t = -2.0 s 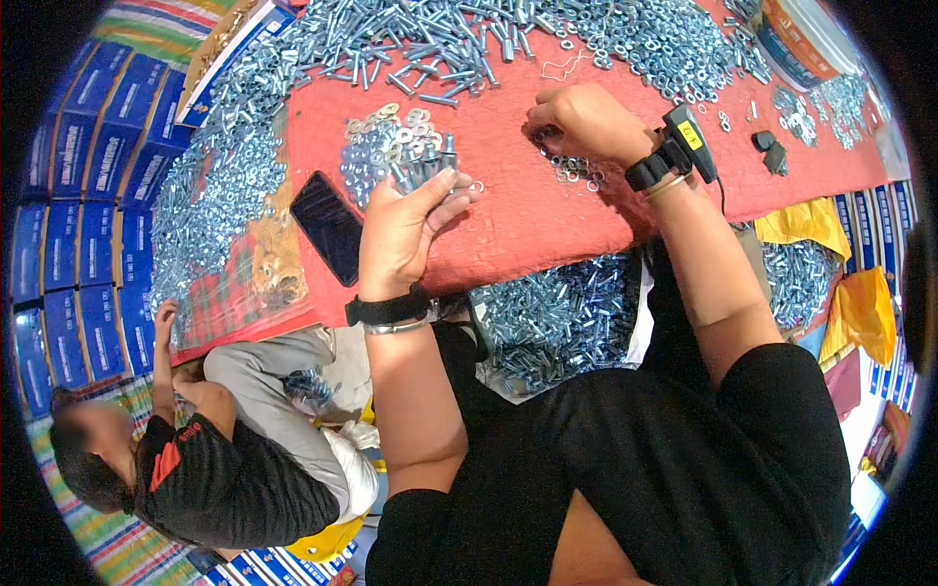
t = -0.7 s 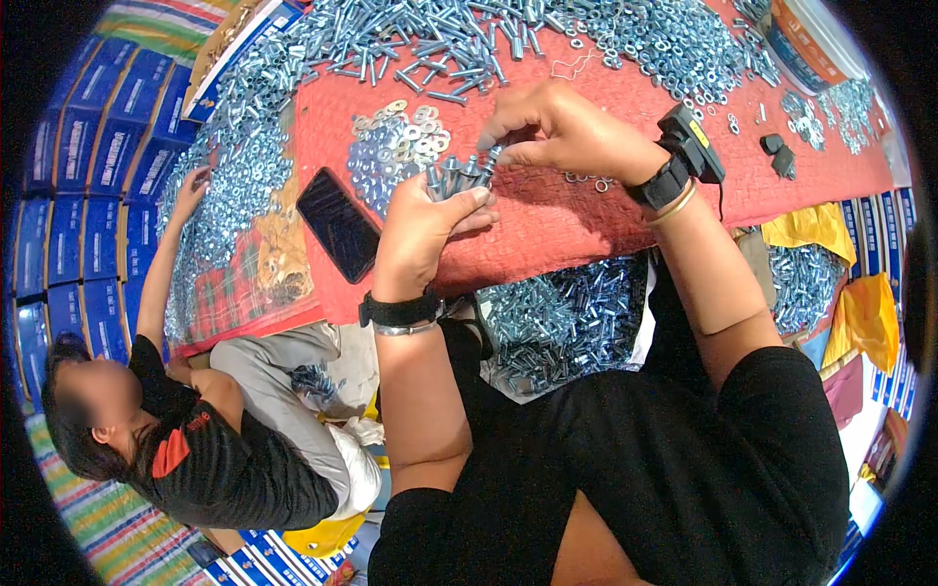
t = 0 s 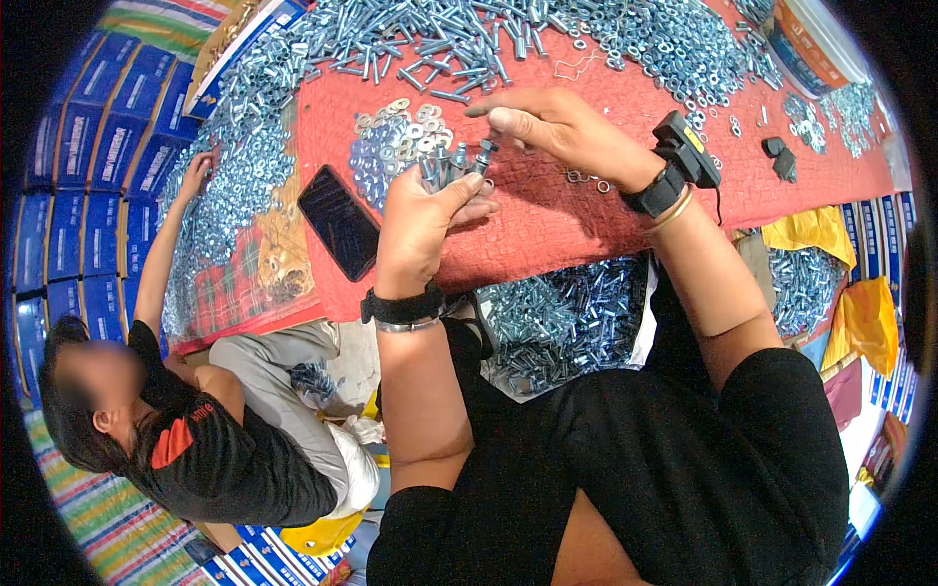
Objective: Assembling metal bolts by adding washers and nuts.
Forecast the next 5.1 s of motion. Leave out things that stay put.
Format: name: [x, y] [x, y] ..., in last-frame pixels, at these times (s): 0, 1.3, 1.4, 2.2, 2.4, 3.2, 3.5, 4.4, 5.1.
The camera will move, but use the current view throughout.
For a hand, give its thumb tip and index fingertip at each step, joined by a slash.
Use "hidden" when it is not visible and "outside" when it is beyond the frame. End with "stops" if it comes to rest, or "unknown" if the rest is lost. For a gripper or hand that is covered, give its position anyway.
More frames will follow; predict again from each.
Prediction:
bunch of silver bolts: [448, 168] [501, 235] [511, 240] [442, 169] [449, 168] [465, 166] [469, 164] [493, 168] [481, 161]
small silver nut: [487, 146] [548, 254] hidden hidden hidden hidden hidden hidden hidden
left hand: [476, 178]/[470, 171] [506, 240]/[512, 233] [523, 263]/[532, 254] [464, 173]/[474, 171] [470, 173]/[480, 170] [487, 173]/[494, 170] [492, 171]/[496, 168] [513, 177]/[515, 182] [506, 163]/[512, 163]
right hand: [492, 121]/[495, 132] [524, 86]/[547, 101] [549, 65]/[555, 60] [556, 133]/[550, 120] [564, 147]/[554, 136] [567, 141]/[559, 128] [565, 147]/[556, 137] [536, 149]/[525, 142] [518, 151]/[503, 136]

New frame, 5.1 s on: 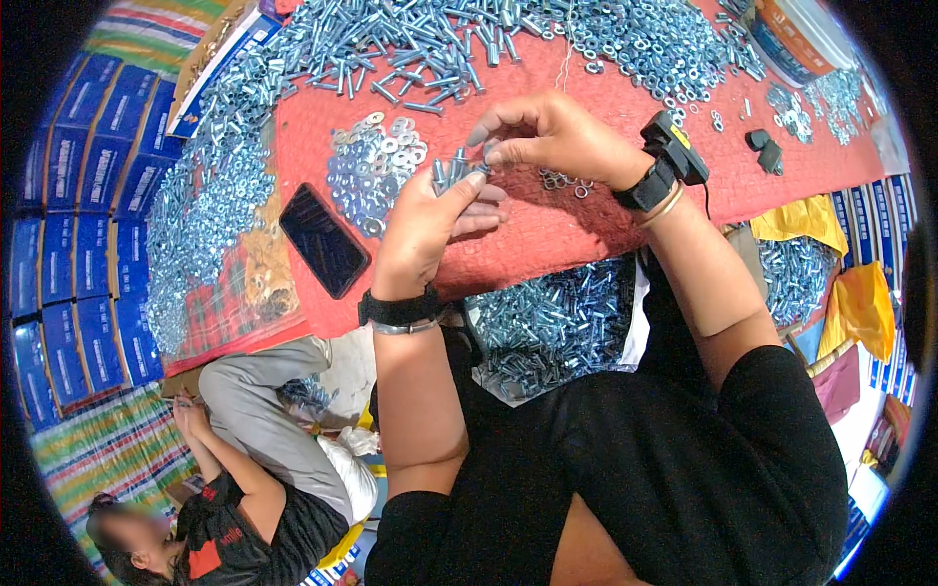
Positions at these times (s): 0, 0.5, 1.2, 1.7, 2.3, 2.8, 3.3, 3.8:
bunch of silver bolts: [456, 173] [447, 173] [444, 170] [445, 171] [445, 175] [447, 173] [447, 173] [432, 173]
small silver nut: [490, 149] [484, 151] [479, 148] [479, 150] [474, 158] [478, 153] [479, 164] [469, 155]
left hand: [480, 174]/[488, 173] [467, 175]/[473, 172] [469, 172]/[474, 174] [471, 172]/[475, 176] [469, 178]/[468, 174] [468, 175]/[470, 175] [472, 175]/[468, 175] [457, 172]/[458, 174]
right hand: [492, 162]/[476, 147] [489, 160]/[466, 150] [490, 150]/[467, 139] [479, 126]/[495, 150] [483, 159]/[471, 150] [484, 149]/[471, 143] [470, 150]/[494, 154] [487, 110]/[486, 152]

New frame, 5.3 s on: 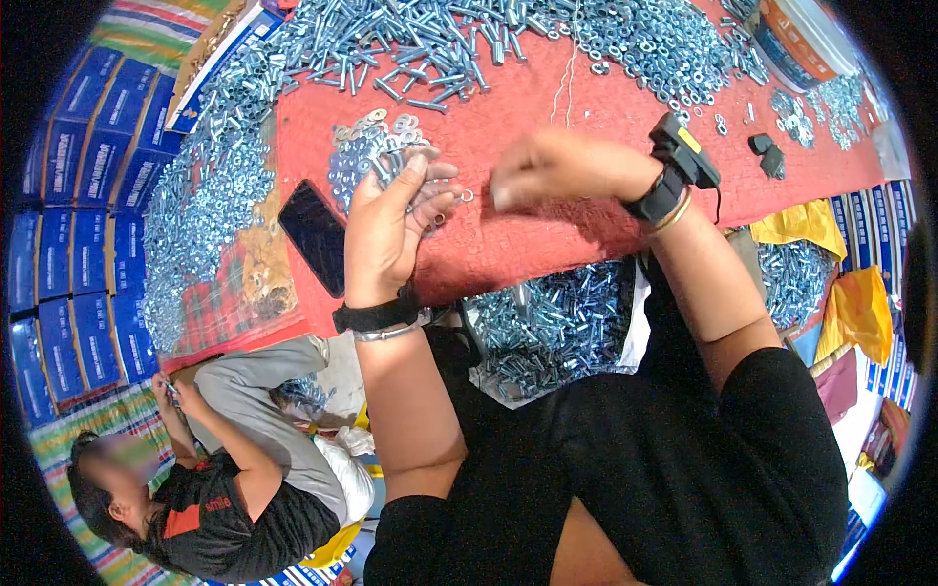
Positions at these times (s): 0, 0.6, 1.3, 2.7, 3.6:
bunch of silver bolts: [391, 166] [407, 164] [415, 164] [344, 233] [371, 269]
white string: [566, 85] [566, 85] [605, 39] [868, 483] hidden
left hand: [416, 158]/[428, 155] [428, 161]/[441, 151] [435, 162]/[445, 153] [337, 227]/[354, 204] [370, 266]/[380, 227]
right hand: [511, 198]/[509, 192] [557, 134]/[554, 125] [601, 55]/[602, 58] [856, 458]/[855, 454] [880, 443]/[883, 432]

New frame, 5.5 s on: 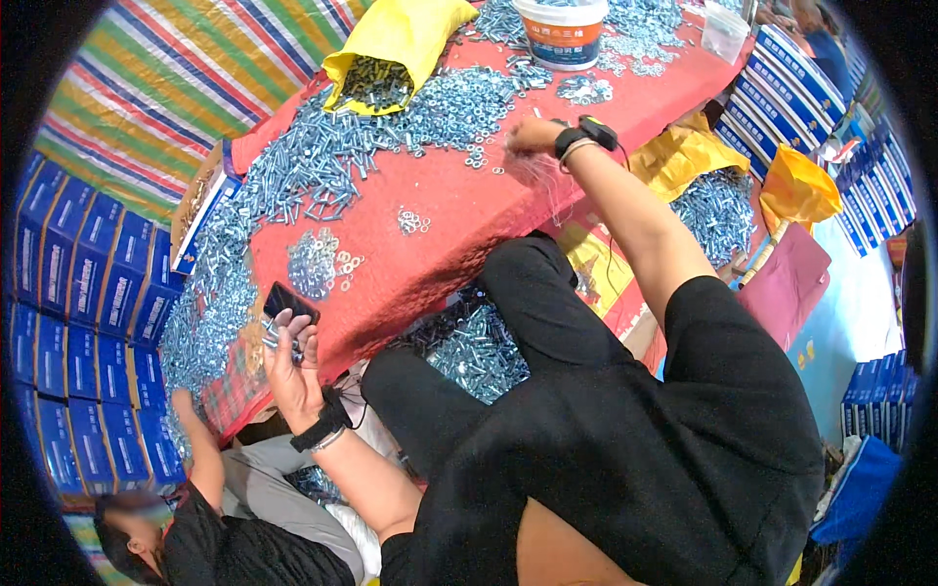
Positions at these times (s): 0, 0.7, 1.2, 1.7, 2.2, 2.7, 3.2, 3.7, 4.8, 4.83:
bunch of silver bolts: [281, 337] [270, 366] [269, 356] [282, 275] [355, 220] [381, 215] [375, 218] [358, 217] [350, 225] [350, 225]
white string: [539, 173] [500, 162] [374, 180] [378, 200] [362, 213] [381, 203] [380, 169] [379, 170] [432, 69] [432, 70]
left hand: [280, 328]/[284, 313] [267, 356]/[270, 338] [267, 344]/[272, 333] [287, 269]/[293, 260] [364, 215]/[371, 211] [393, 215]/[399, 213] [383, 215]/[391, 209] [365, 213]/[371, 202] [358, 222]/[359, 217] [358, 222]/[359, 216]
right hand: [510, 148]/[517, 143] [415, 117]/[426, 121] [374, 112]/[385, 121] [370, 154]/[382, 158] [359, 185]/[364, 189] [369, 171]/[372, 178] [413, 116]/[413, 122] [418, 118]/[417, 125] [485, 44]/[478, 48] [490, 38]/[484, 42]

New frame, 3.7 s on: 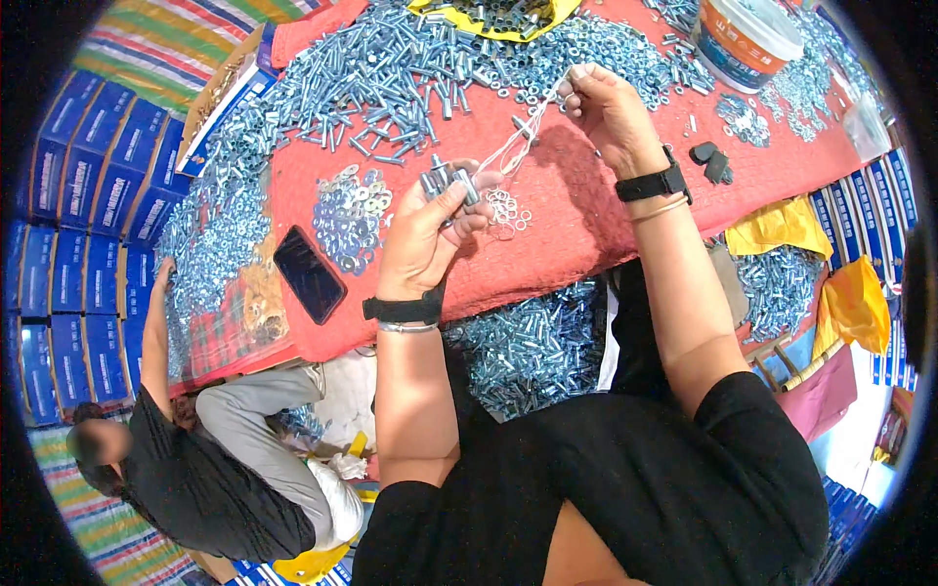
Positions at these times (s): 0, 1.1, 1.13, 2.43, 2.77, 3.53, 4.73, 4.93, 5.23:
bunch of silver bolts: [446, 182] [424, 180] [425, 180] [428, 178] [455, 173] [449, 176] [410, 182] [404, 183] [411, 180]
white string: [519, 139] [714, 67] [720, 71] [547, 175] stops
long silver bolt: hidden [673, 147] [673, 147] [622, 136] [573, 142] [469, 166] [450, 168] [442, 166] [441, 168]
left hand: [460, 183]/[470, 164] [438, 181]/[439, 170] [438, 181]/[440, 169] [445, 173]/[443, 166] [471, 174]/[476, 165] [466, 179]/[469, 168] [427, 171]/[428, 170] [422, 169]/[424, 168] [424, 169]/[433, 164]
right hand: [576, 70]/[572, 78] [745, 48]/[729, 42] [758, 47]/[743, 43] [638, 144]/[643, 136] [576, 136]/[576, 138] [481, 174]/[475, 161] [492, 180]/[490, 181] [484, 175]/[484, 179] [476, 181]/[473, 177]

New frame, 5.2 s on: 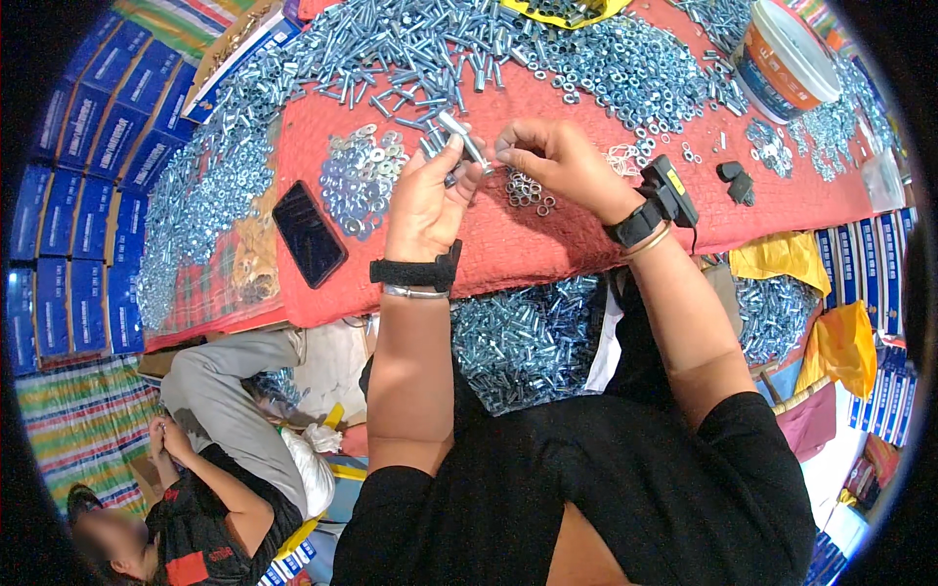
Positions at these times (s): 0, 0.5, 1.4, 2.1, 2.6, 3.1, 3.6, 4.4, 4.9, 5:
left hand: [451, 136]/[461, 134] [455, 139]/[464, 135] [441, 135]/[447, 132] [441, 131]/[444, 123] [440, 139]/[441, 135] [454, 144]/[455, 137] [453, 143]/[460, 140] [456, 150]/[466, 154] stops
right hand: [505, 158]/[501, 153] [502, 157]/[504, 155] [483, 175]/[482, 162] [469, 168]/[488, 157] [482, 146]/[495, 138] [468, 164]/[482, 151] [476, 161]/[482, 144] [485, 138]/[490, 135] [478, 156]/[480, 147] [475, 157]/[478, 148]

